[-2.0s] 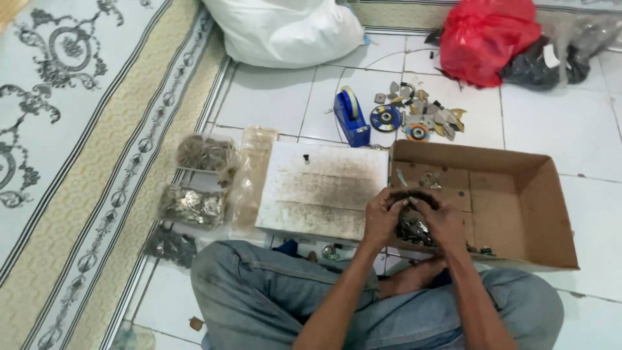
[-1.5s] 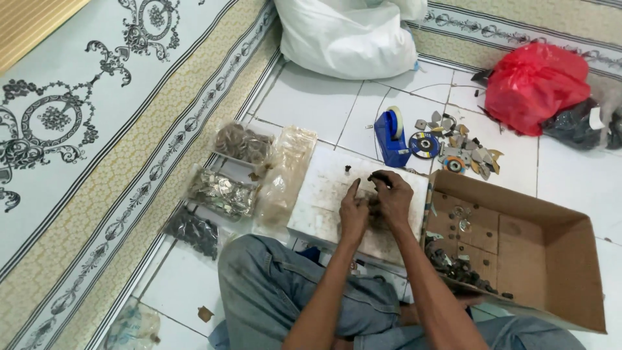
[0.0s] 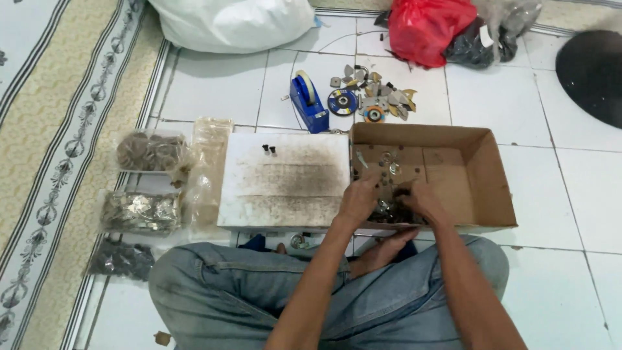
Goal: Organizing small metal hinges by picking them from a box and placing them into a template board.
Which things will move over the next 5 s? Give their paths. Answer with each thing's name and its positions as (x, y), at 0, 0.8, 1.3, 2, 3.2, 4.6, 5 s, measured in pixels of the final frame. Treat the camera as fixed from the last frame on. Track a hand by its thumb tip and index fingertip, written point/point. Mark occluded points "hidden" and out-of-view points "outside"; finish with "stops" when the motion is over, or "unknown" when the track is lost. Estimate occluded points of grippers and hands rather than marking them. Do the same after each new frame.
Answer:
small metal hinge with black cap: hidden (372, 183) (377, 183) (384, 177) (391, 176) (350, 180) (298, 161)
left hand: (375, 190)/(380, 176) (376, 197)/(378, 191) (377, 197)/(379, 191) (382, 201)/(385, 175) (390, 184)/(389, 175) (343, 186)/(347, 178) (293, 184)/(283, 162)
right hand: (396, 193)/(400, 190) (384, 189)/(381, 184) (397, 180)/(398, 175) (390, 182)/(389, 173) (400, 178)/(402, 171) (356, 180)/(354, 174) (297, 162)/(297, 152)

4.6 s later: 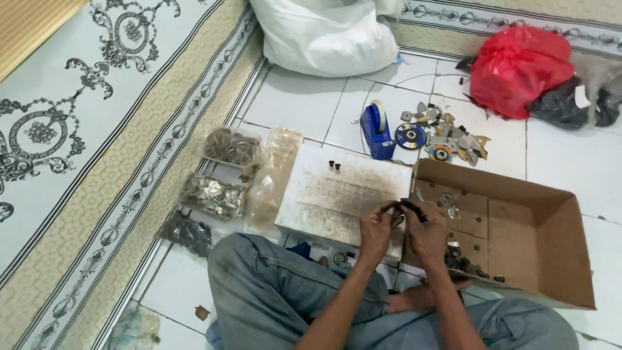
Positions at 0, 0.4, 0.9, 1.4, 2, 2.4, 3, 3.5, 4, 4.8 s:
small metal hinge with black cap: (399, 206) (350, 178) (343, 172) stops
left hand: (393, 210)/(397, 203) (344, 197)/(339, 175) (343, 193)/(337, 172) (342, 196)/(334, 173) (404, 206)/(409, 194) (420, 229)/(424, 230) (420, 229)/(429, 226) (425, 230)/(436, 228) (423, 229)/(435, 222) (437, 221)/(441, 216)
right hand: (407, 206)/(406, 199) (352, 178)/(354, 169) (345, 171)/(345, 164) (346, 174)/(347, 163) (431, 211)/(432, 204) (426, 228)/(433, 225) (426, 219)/(428, 224) (427, 222)/(428, 230) (426, 218)/(424, 217) (446, 216)/(446, 211)

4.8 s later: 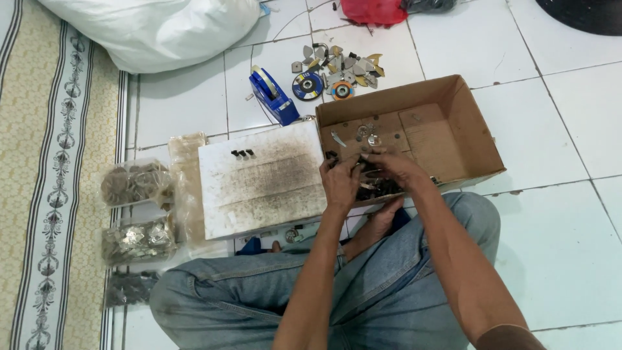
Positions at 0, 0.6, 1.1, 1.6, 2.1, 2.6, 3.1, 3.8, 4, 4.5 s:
small metal hinge with black cap: (356, 165) (343, 166) (343, 167) (347, 167) (369, 161) (363, 155) (362, 155) (362, 162) (345, 174) (284, 163)
left hand: (358, 166)/(361, 160) (355, 169)/(358, 159) (363, 172)/(362, 161) (367, 175)/(367, 164) (364, 165)/(364, 158) (357, 161)/(356, 155) (356, 160)/(354, 154) (357, 166)/(356, 159) (340, 178)/(342, 170) (283, 185)/(267, 171)
right hand: (365, 158)/(366, 152) (398, 176)/(404, 162) (382, 173)/(386, 165) (384, 173)/(385, 163) (378, 158)/(379, 149) (372, 153)/(373, 144) (367, 155)/(368, 149) (365, 164)/(368, 160) (344, 178)/(344, 171) (283, 161)/(281, 154)

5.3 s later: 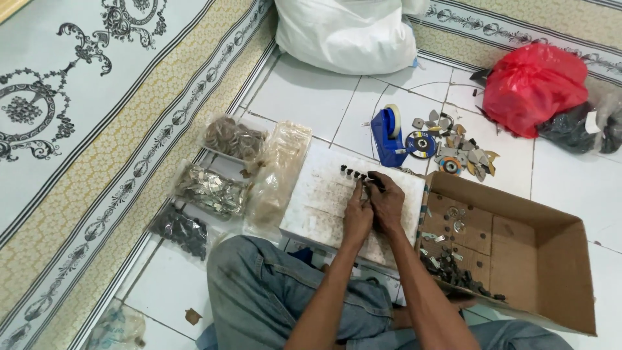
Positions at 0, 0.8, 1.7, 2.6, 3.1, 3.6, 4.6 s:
small metal hinge with black cap: hidden hidden (433, 236) (437, 239) (449, 240) (442, 239) (443, 240)
left hand: (363, 205)/(358, 181) (450, 241)/(453, 234) (429, 253)/(434, 244) (430, 258)/(427, 264) (435, 252)/(451, 231) (431, 232)/(441, 220) (439, 238)/(443, 229)
right hand: (368, 186)/(369, 174) (463, 249)/(468, 252) (452, 258)/(452, 247) (455, 255)/(458, 244) (450, 250)/(451, 238) (411, 247)/(412, 239) (428, 248)/(437, 235)

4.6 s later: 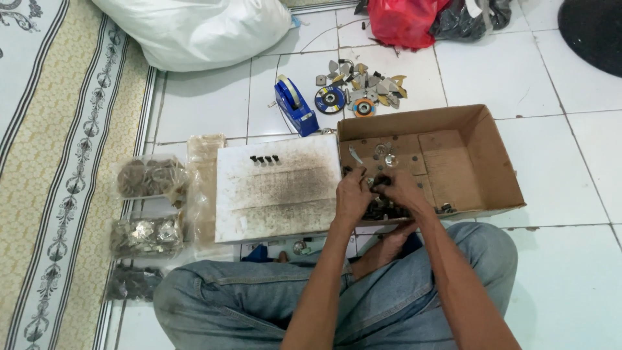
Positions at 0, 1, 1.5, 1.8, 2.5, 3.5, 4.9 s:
small metal hinge with black cap: (367, 181) (376, 176) (371, 173) (373, 169) (372, 172) (348, 187) (281, 158)
left hand: (362, 181)/(365, 170) (370, 179)/(372, 168) (368, 173)/(365, 167) (368, 169)/(365, 165) (367, 171)/(364, 169) (345, 190)/(344, 185) (288, 185)/(278, 164)
right hand: (373, 189)/(379, 173) (385, 175)/(385, 167) (390, 169)/(390, 161) (388, 167)/(391, 162) (378, 171)/(378, 172) (353, 190)/(353, 180) (290, 162)/(286, 149)

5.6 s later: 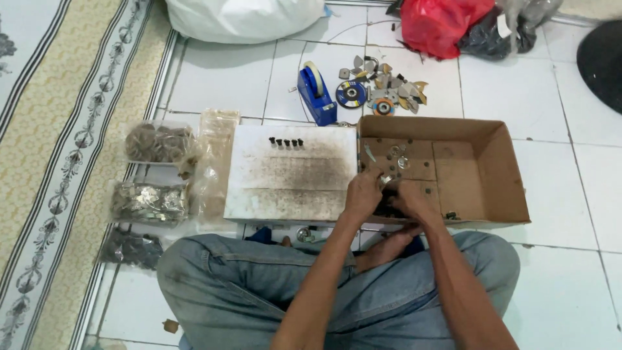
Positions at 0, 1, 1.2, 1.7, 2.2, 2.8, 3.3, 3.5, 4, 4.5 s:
left hand: (378, 178)/(383, 171) (384, 181)/(387, 171) (382, 182)/(384, 178) (383, 182)/(381, 187) (380, 183)/(378, 182) (380, 184)/(382, 179) (385, 178)/(387, 172) (384, 174)/(383, 169) stops
right hand: (401, 208)/(392, 193) (391, 181)/(391, 172) (394, 181)/(392, 177) (404, 187)/(410, 199) (402, 193)/(407, 202) (396, 194)/(399, 199) (399, 171)/(404, 166) (395, 171)/(400, 165) stops

